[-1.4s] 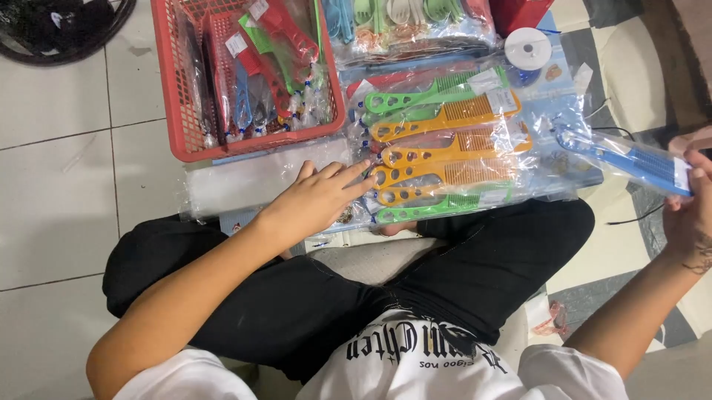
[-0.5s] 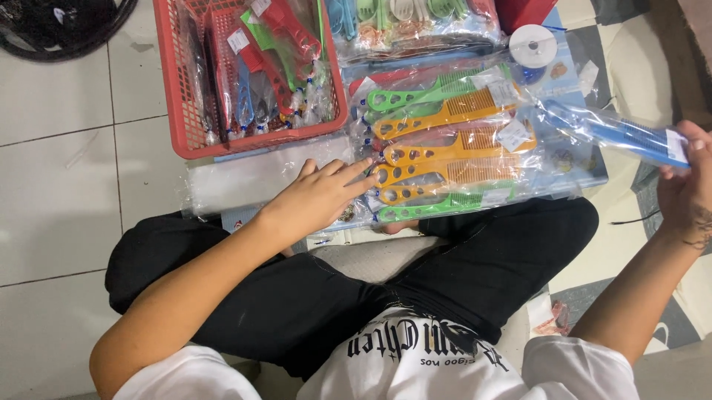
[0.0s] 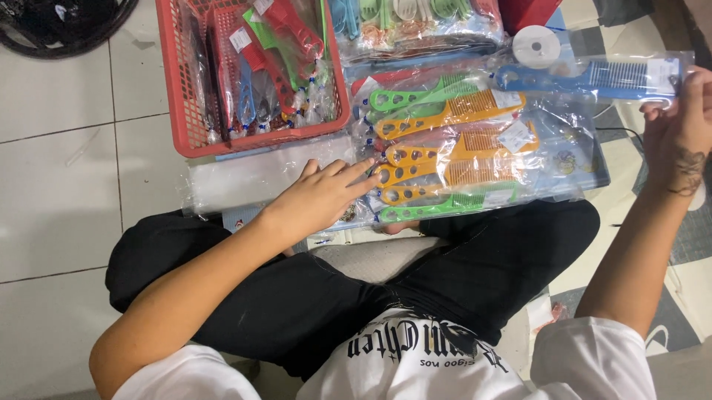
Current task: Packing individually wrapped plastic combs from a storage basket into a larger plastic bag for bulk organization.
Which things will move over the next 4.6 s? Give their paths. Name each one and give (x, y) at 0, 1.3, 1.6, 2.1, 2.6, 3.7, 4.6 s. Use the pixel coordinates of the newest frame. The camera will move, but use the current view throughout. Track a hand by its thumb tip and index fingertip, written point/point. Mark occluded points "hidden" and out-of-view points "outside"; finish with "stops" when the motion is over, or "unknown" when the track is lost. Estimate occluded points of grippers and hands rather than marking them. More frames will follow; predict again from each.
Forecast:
wrapped blue comb: (587, 79) (443, 92) (429, 102) (435, 98) stops
wrapped black comb: hidden hidden hidden hidden hidden (176, 33) (376, 132)
wrapped blue comb: (246, 92) (246, 92) (246, 92) hidden hidden (189, 58) (349, 166)
wrapped red comb: (264, 62) (264, 62) (264, 62) (264, 62) (264, 62) hidden (340, 111)
large clear plastic bag: (476, 142) (471, 140) (471, 141) (462, 148) stops
left hand: (337, 198)/(379, 175) (341, 200)/(376, 174) (344, 204)/(377, 174) (241, 93)/(247, 60) (248, 120)/(281, 71) (116, 57)/(99, 68) (275, 139)/(291, 115)
right hand: (697, 73)/(684, 73) (523, 83)/(523, 72) (503, 96)/(504, 90) (616, 112)/(612, 99) (632, 175)/(625, 162) (594, 209)/(583, 197) (450, 141)/(468, 107)

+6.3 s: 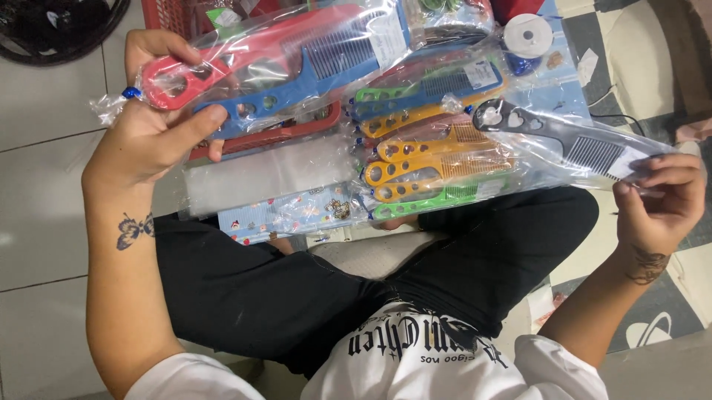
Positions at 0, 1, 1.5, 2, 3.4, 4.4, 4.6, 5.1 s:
wrapped black comb: (562, 139) (639, 119) (640, 135) (640, 147) (487, 125) (471, 120) (475, 120) (488, 121)
wrapped blue comb: (306, 83) (305, 84) (304, 88) (305, 89) (304, 91) (312, 95) stops
wrapped red comb: (261, 50) (261, 54) (260, 56) (260, 56) (249, 65) (260, 67) stops
left hand: (220, 113)/(190, 61) (224, 116)/(191, 64) (224, 118)/(196, 64) (224, 118)/(194, 65) (224, 116)/(192, 57) (233, 122)/(208, 67) (234, 122)/(213, 69) (235, 121)/(211, 63)
right hand: (622, 179)/(647, 183) (693, 171)/(709, 140) unknown

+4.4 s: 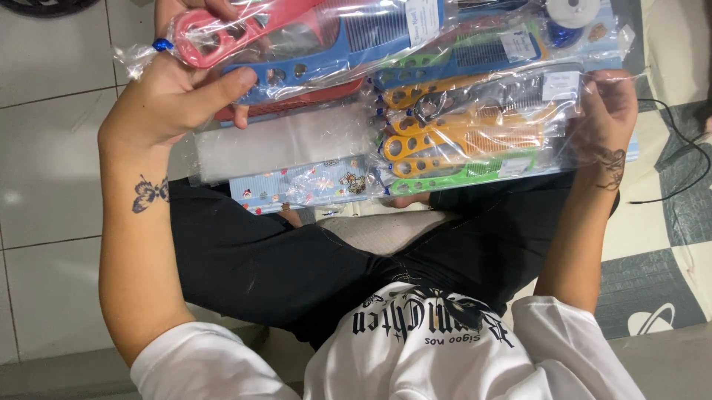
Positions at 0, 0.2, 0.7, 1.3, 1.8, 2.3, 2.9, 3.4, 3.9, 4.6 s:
wrapped black comb: (501, 94) (506, 94) (519, 97) (521, 96) (498, 101) (523, 85) (460, 99) (468, 99) (468, 87) (468, 87)
wrapped blue comb: (339, 53) (343, 55) (340, 56) (341, 55) (342, 57) (342, 58) (343, 60) (353, 87) (370, 125) (505, 130)
wrapped red comb: (284, 17) (287, 17) (286, 17) (287, 16) (288, 17) (288, 18) (295, 21) (309, 42) (326, 82) (276, 103)
left hand: (251, 80)/(226, 13) (253, 80)/(231, 15) (254, 80)/(230, 8) (254, 80)/(236, 16) (254, 82)/(244, 25) (254, 81)/(251, 30) (257, 83)/(245, 23) (261, 99)/(249, 39) (267, 132)/(264, 72) (222, 73)/(258, 61)
right hand: (584, 84)/(593, 78) (595, 90)/(590, 75) (600, 96)/(617, 78) (583, 95)/(602, 93) (562, 105)/(585, 102) (576, 91)/(599, 65) (538, 92)/(536, 107) (539, 97)/(548, 92) (594, 131)/(610, 88) outside

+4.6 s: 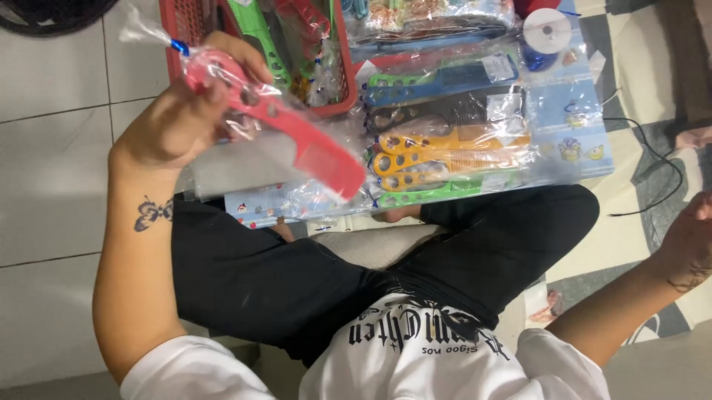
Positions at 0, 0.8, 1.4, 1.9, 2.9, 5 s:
wrapped blue comb: (495, 148) (609, 155) (569, 142) (483, 149) (447, 154) (447, 154)
left hand: (227, 92)/(259, 82) (247, 71)/(275, 84) (249, 76)/(276, 87) (252, 79)/(280, 89) (254, 83)/(284, 96) (353, 172)/(383, 136)
right hand: outside (669, 159)/(680, 143) (652, 138)/(642, 122) (566, 135)/(573, 129) (617, 123)/(555, 122) unknown

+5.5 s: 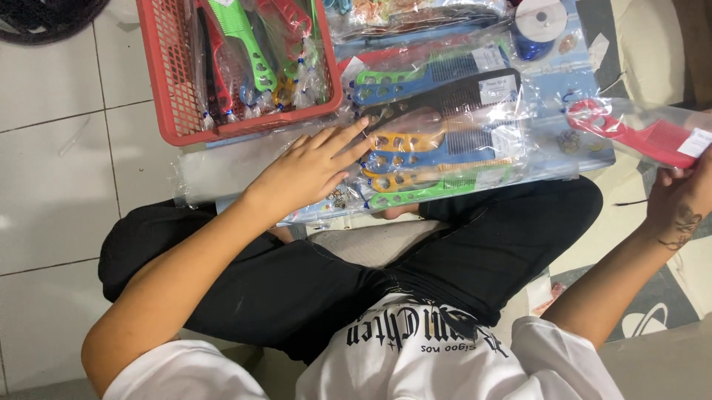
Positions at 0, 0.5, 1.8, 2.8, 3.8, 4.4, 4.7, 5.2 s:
wrapped red comb: (636, 133) (604, 133) (550, 60) (379, 69) (424, 72) stops
left hand: (345, 173)/(375, 135) (345, 174)/(373, 138) (553, 45)/(565, 54) (537, 19)/(551, 32) (482, 123)/(487, 81) (469, 116)/(488, 72) (472, 116)/(487, 74) (244, 77)/(243, 38)
right hand: (705, 143)/(694, 144) (688, 134)/(668, 131) (643, 49)/(615, 33) (507, 66)/(525, 60) (466, 113)/(479, 61) (470, 107)/(490, 56) (472, 107)/(486, 59) (588, 113)/(622, 67)

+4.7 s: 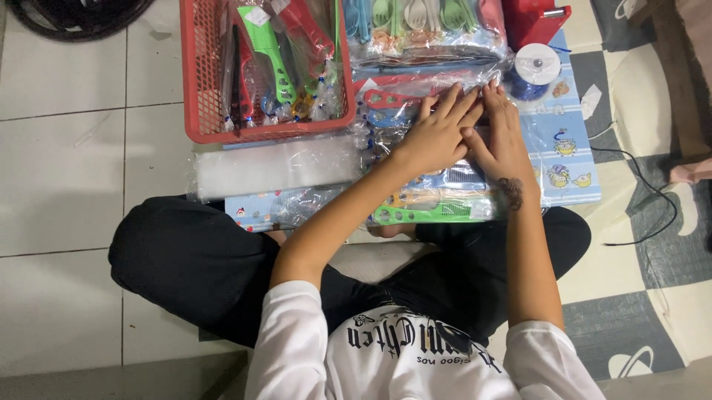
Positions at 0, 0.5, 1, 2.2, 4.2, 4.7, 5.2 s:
wrapped black comb: (228, 72) (226, 70) (223, 69) (349, 57) hidden (632, 189) (563, 170)
left hand: (468, 139)/(483, 103) (267, 82)/(270, 50) (237, 90)/(237, 58) (260, 100)/(278, 108) (342, 210)/(388, 190) (328, 200)/(385, 188) (326, 200)/(385, 189)
right hand: (467, 129)/(482, 88) (567, 141)/(597, 105) (581, 153)/(629, 122) (534, 178)/(558, 131) unknown

